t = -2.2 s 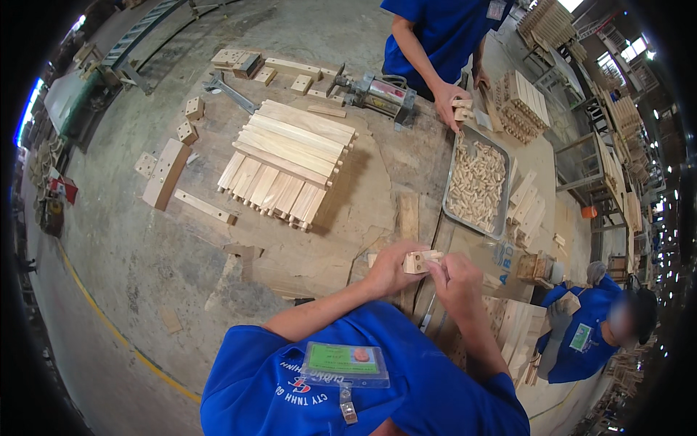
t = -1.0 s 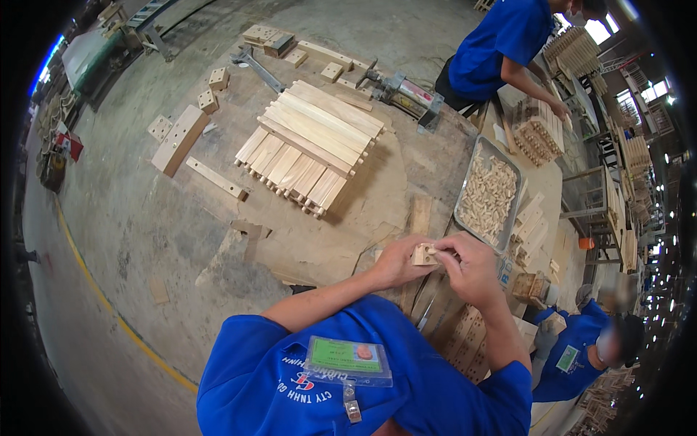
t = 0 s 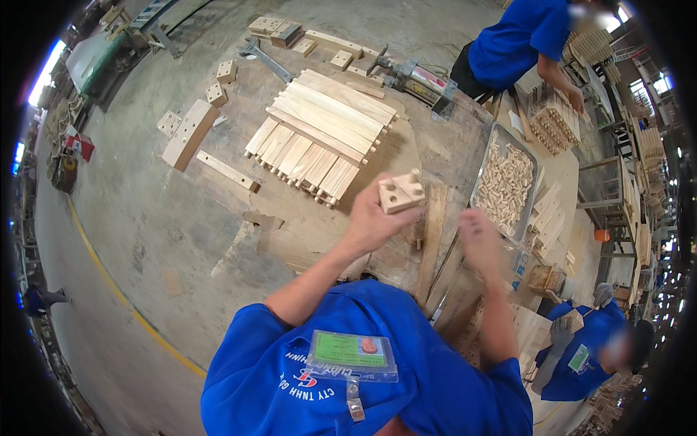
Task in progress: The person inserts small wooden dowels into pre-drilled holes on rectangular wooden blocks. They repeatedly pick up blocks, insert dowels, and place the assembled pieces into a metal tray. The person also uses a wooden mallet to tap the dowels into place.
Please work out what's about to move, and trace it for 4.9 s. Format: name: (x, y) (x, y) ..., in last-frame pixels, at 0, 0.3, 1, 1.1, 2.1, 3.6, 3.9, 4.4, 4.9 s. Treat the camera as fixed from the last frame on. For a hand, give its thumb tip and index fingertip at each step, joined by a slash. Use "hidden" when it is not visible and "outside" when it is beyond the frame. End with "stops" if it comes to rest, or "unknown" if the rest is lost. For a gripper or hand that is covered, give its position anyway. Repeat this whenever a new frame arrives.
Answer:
pair of drilled wooden blocks: (401, 194) (403, 198) (440, 227) (441, 229) (435, 228) (446, 225) (443, 221) (420, 211) (429, 240)
flat wooden mallet: (432, 240) (432, 240) (432, 240) (432, 240) (432, 240) (587, 253) (518, 226) (452, 213) (452, 213)
left hand: (422, 212)/(411, 183) (423, 212)/(412, 189) (449, 239)/(448, 214) (451, 242)/(449, 216) (444, 240)/(443, 215) (454, 234)/(453, 212) (452, 232)/(448, 210) (418, 178)/(419, 184) (403, 248)/(391, 231)
right hand: (462, 225)/(463, 220) (415, 247)/(420, 241) (447, 240)/(449, 229) (447, 240)/(448, 231) (442, 241)/(447, 232) (490, 322)/(507, 304) (484, 303)/(492, 288) (419, 259)/(450, 236) (422, 248)/(448, 231)

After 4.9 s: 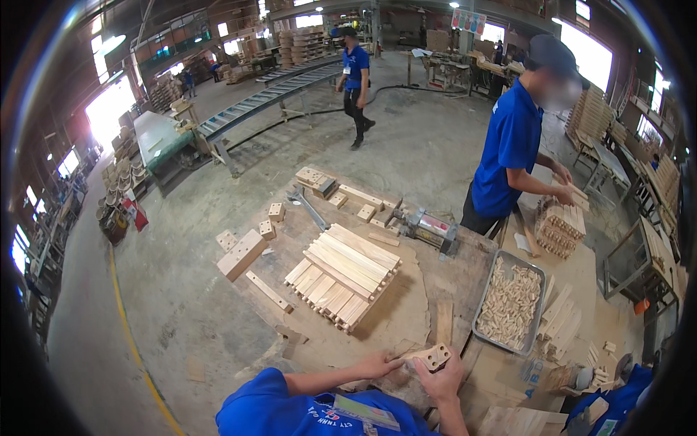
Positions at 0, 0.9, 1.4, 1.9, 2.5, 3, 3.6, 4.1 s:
pair of drilled wooden blocks: (427, 359) (409, 347) (410, 347) (410, 347) (425, 346) (431, 347) (435, 353) (437, 350)
handful of small wooden dowels: hidden hidden (509, 319) (505, 312) (526, 315) (472, 325) (445, 341) (454, 337)
left hand: (405, 367)/(398, 355) (424, 357)/(425, 336) (420, 359)/(425, 336) (422, 358)/(424, 336) (436, 354)/(437, 335) (435, 357)/(439, 334) (441, 360)/(450, 338) (440, 358)/(447, 336)
right hand: (415, 363)/(439, 349) (491, 317)/(502, 310) (512, 308)/(509, 307) (516, 303)/(508, 300) (526, 306)/(525, 299) (464, 330)/(465, 326) (446, 344)/(445, 342) (446, 339)/(447, 327)

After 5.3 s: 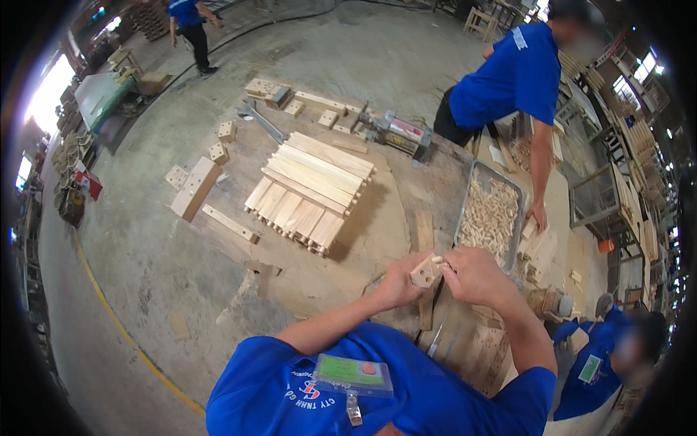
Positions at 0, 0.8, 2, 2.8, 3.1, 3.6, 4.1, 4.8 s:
handful of small wooden dowels: (441, 261) (467, 267) (432, 260) (464, 283) (457, 281) (438, 276) hidden hidden
left hand: (431, 280)/(436, 252) (432, 274)/(435, 245) (436, 276)/(441, 252) (436, 270)/(436, 242) (434, 270)/(435, 244) (437, 278)/(435, 250) (446, 278)/(444, 252) (436, 279)/(430, 251)
right hand: (445, 271)/(450, 268) (467, 268)/(463, 256) (434, 274)/(435, 271) (468, 269)/(470, 269) (464, 271)/(464, 264) (442, 280)/(440, 271) (443, 282)/(447, 276) (440, 280)/(439, 271)

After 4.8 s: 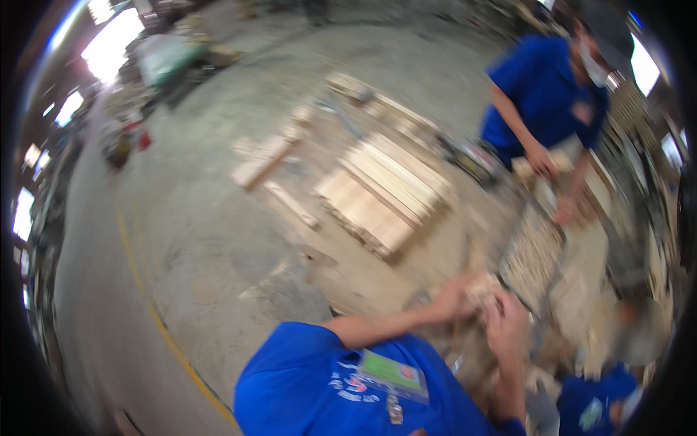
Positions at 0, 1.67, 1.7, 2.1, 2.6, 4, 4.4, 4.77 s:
pair of drilled wooden blocks: (482, 290) (475, 289) (473, 288) (468, 286) (467, 285) (467, 288) (469, 289) (465, 299)
flat wooden mallet: (482, 272) (482, 272) (482, 272) (474, 281) (587, 327) (526, 321) (568, 353) (478, 316)
left hand: (484, 303)/(485, 275) (478, 302)/(482, 277) (476, 301)/(478, 277) (473, 301)/(480, 277) (469, 300)/(479, 279) (464, 304)/(480, 289) (467, 305)/(484, 288) (470, 312)/(486, 296)
right hand: (492, 303)/(492, 295) (493, 311)/(504, 301) (497, 312)/(507, 303) (457, 321)/(477, 311) (504, 379)/(521, 369) (457, 377)/(482, 376) (482, 399)/(500, 390) (453, 375)/(466, 376)

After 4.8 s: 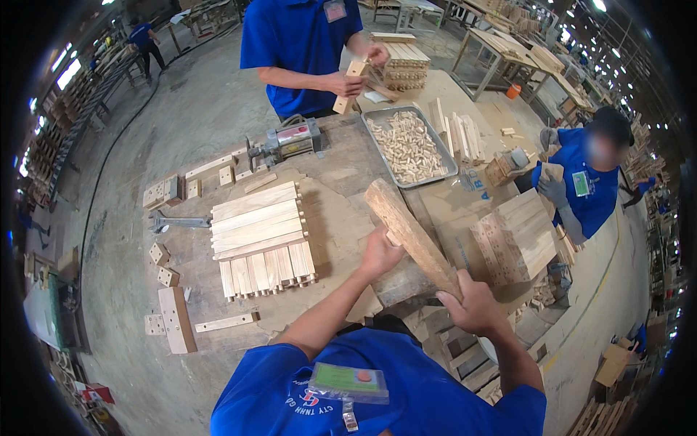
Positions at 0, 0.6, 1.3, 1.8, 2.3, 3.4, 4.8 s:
pair of drilled wooden blocks: (393, 235) (395, 230) (403, 231) (403, 235) (368, 204) (358, 215) (257, 265)
flat wooden mallet: (414, 240) (466, 193) (445, 229) (432, 239) (432, 234) (394, 227) (394, 227)
left hand: (408, 238)/(403, 216) (408, 238)/(403, 217) (410, 239)/(406, 217) (408, 242)/(403, 220) (357, 183)/(371, 183) (361, 206)/(358, 204) (208, 270)/(197, 262)
right hand: (451, 288)/(459, 276) (482, 280)/(494, 261) (456, 290)/(461, 278) (455, 292)/(468, 282) (436, 277)/(446, 274) (413, 225)/(411, 207) (299, 268)/(304, 252)

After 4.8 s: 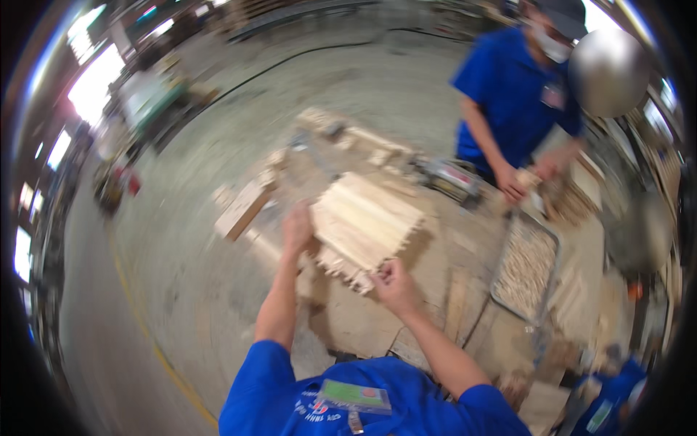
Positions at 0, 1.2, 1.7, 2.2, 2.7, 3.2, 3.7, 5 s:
drilled wooden bar: hidden (567, 291) (502, 288) (466, 299) (436, 295) (434, 297) (429, 287) (461, 282)
drilled wooden bar: hidden (572, 300) (508, 300) (472, 311) (474, 309) (473, 306) (478, 301) (470, 290)
left hand: (306, 209)/(305, 196) (263, 200)/(260, 192) (494, 293)/(497, 277) (481, 291)/(488, 288) (441, 264)/(459, 281) (439, 263)/(456, 283) (431, 253)/(449, 267) (457, 283)/(467, 268)
right hand: (367, 276)/(382, 270) (554, 302)/(564, 315) (471, 323)/(499, 315) (468, 320)/(469, 307) (471, 311)/(476, 298) (464, 309)/(482, 305) (469, 312)/(480, 303) (460, 305)/(468, 283)

